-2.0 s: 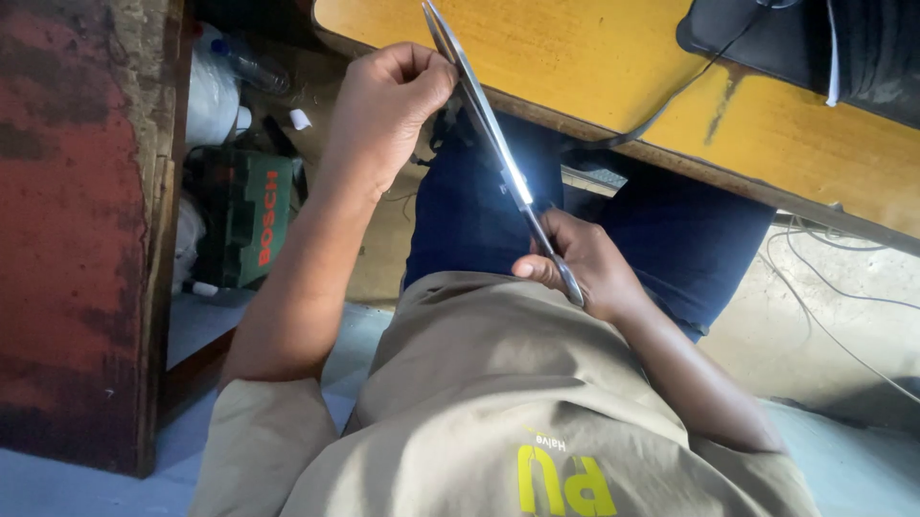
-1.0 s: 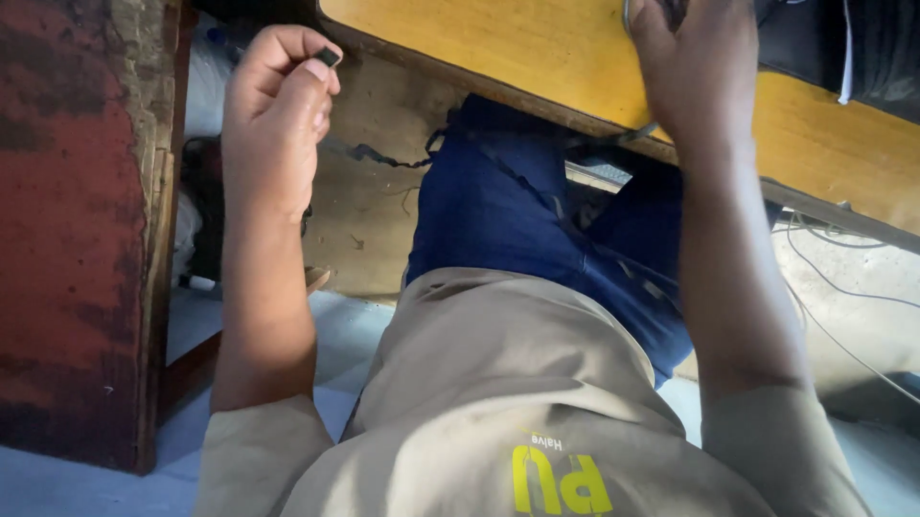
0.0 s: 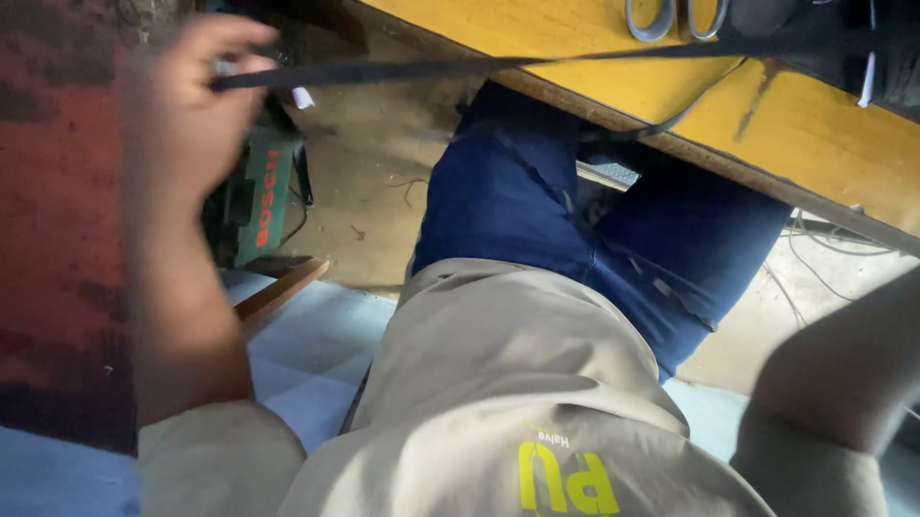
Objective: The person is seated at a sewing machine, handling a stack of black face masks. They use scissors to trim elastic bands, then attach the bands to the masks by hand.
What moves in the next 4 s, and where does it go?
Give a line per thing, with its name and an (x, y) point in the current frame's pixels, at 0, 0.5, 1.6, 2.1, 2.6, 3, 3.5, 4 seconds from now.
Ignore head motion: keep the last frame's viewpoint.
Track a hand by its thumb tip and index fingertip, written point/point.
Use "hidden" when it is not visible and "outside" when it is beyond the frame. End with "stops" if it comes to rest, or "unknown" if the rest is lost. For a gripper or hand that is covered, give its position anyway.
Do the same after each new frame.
card wound with black elastic: (891, 55) (891, 55) hidden hidden (816, 297) (861, 189) outside (871, 204)
black elastic strip: (482, 66) (533, 194) (644, 172) (649, 125) (619, 148) (632, 229) (352, 205) (574, 150)
left hand: (253, 72)/(268, 37) (256, 130)/(273, 98) (636, 159)/(633, 145) (660, 125)/(661, 97) (770, 250)/(806, 214) (603, 213)/(598, 214) (242, 133)/(237, 129) (539, 146)/(537, 103)

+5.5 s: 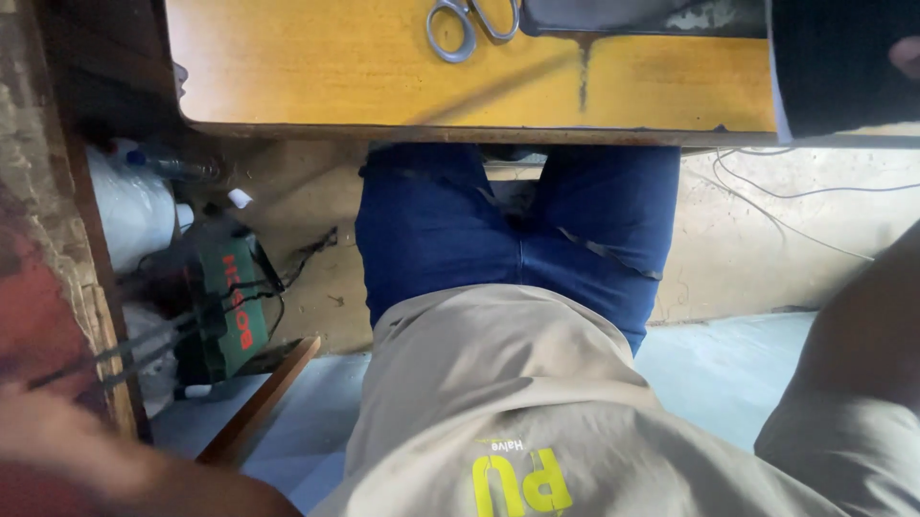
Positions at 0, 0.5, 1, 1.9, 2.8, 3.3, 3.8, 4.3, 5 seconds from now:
black elastic strip: (216, 304) (242, 291) (301, 262) (520, 214) (607, 213) (595, 184) (590, 176) (589, 160) (585, 159)

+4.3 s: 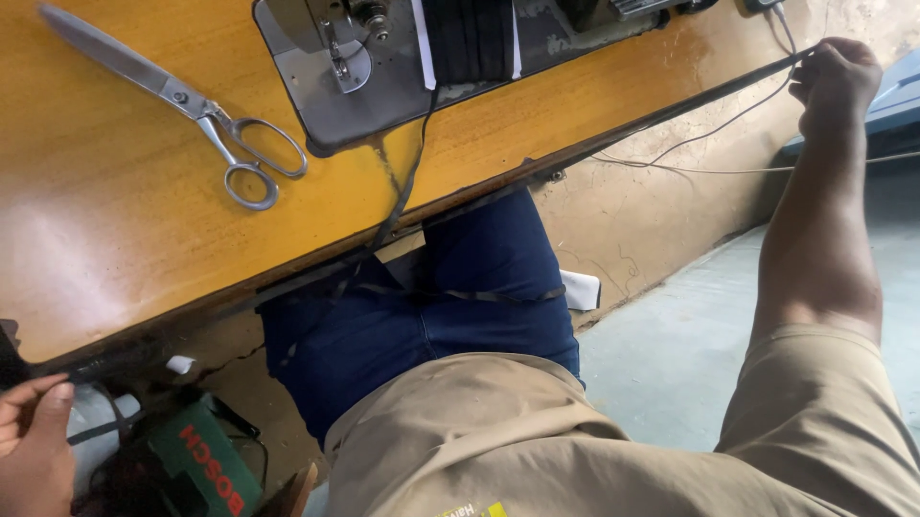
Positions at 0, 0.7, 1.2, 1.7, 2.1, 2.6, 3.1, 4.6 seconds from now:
black elastic strip: (446, 215) (441, 217) (438, 215) (437, 215) (435, 218) (445, 214) (429, 244) (416, 281)
left hand: (64, 384)/(61, 377) (51, 379)/(45, 378) (42, 376)/(39, 379) (34, 378)/(29, 372) (33, 375)/(33, 375) (41, 381)/(40, 378) (220, 355)/(220, 344) (358, 328)/(361, 319)
right hand: (816, 55)/(817, 42) (816, 56)/(815, 43) (815, 60)/(816, 45) (806, 66)/(817, 46) (810, 63)/(819, 46) (843, 63)/(844, 49) (636, 190)/(640, 163) (488, 234)/(482, 233)

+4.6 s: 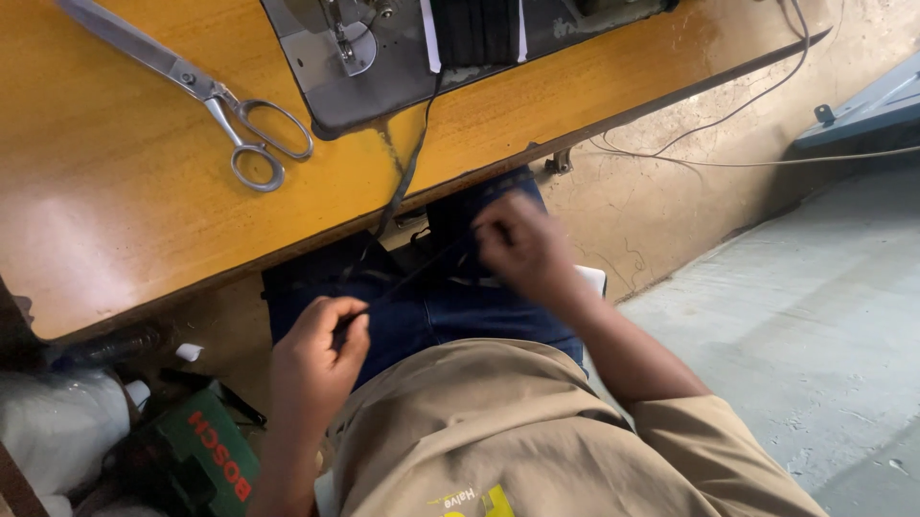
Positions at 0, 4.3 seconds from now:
right hand: (490, 227)/(483, 225) (526, 278)/(509, 254)

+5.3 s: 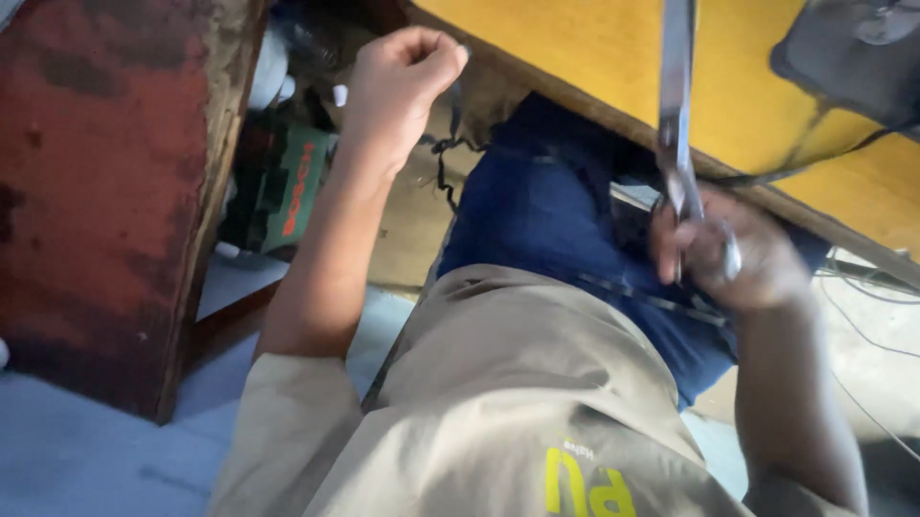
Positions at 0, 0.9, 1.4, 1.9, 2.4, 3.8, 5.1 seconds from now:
large metal scissors: (676, 151) (541, 175) (606, 129) (692, 19) stops
card wound with black elastic: outside outside outside outside outside (799, 237) (842, 112)
black elastic strip: (448, 144) (480, 156) (493, 166) (722, 315) stops
left hand: (463, 55)/(459, 71) (490, 80)/(485, 94) (438, 112)/(432, 111) (555, 211)/(551, 177) (703, 239)/(700, 234) (763, 43)/(769, 64) (614, 270)/(612, 268)
right hand: (681, 234)/(667, 233) (541, 259)/(566, 253) (582, 206)/(614, 210) (717, 107)/(728, 79) outside (828, 303)/(818, 263) (802, 160)/(842, 145)

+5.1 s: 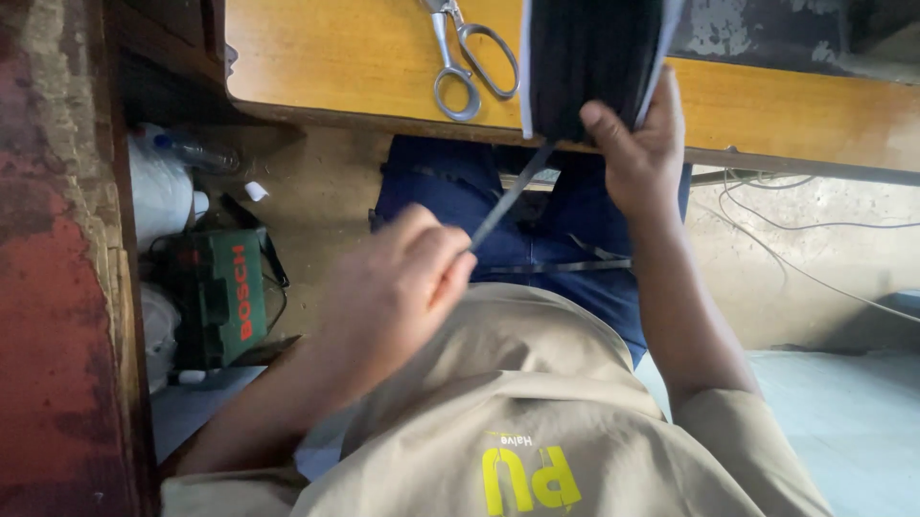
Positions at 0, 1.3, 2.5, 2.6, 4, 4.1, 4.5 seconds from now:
card wound with black elastic: (594, 60) (547, 63) (461, 227) (459, 228) (463, 110) (455, 146) (460, 189)
left hand: (465, 257)/(460, 256) (471, 210)/(474, 205) (366, 164)/(373, 156) (354, 147)/(348, 143) (405, 248)/(402, 247) (380, 219)/(376, 211) (378, 182)/(376, 161)
right hand: (587, 108)/(617, 84) (573, 85)/(591, 32) (532, 253)/(517, 230) (528, 250)/(515, 229) (497, 154)/(523, 146) (493, 177)/(513, 159) (508, 219)/(513, 197)

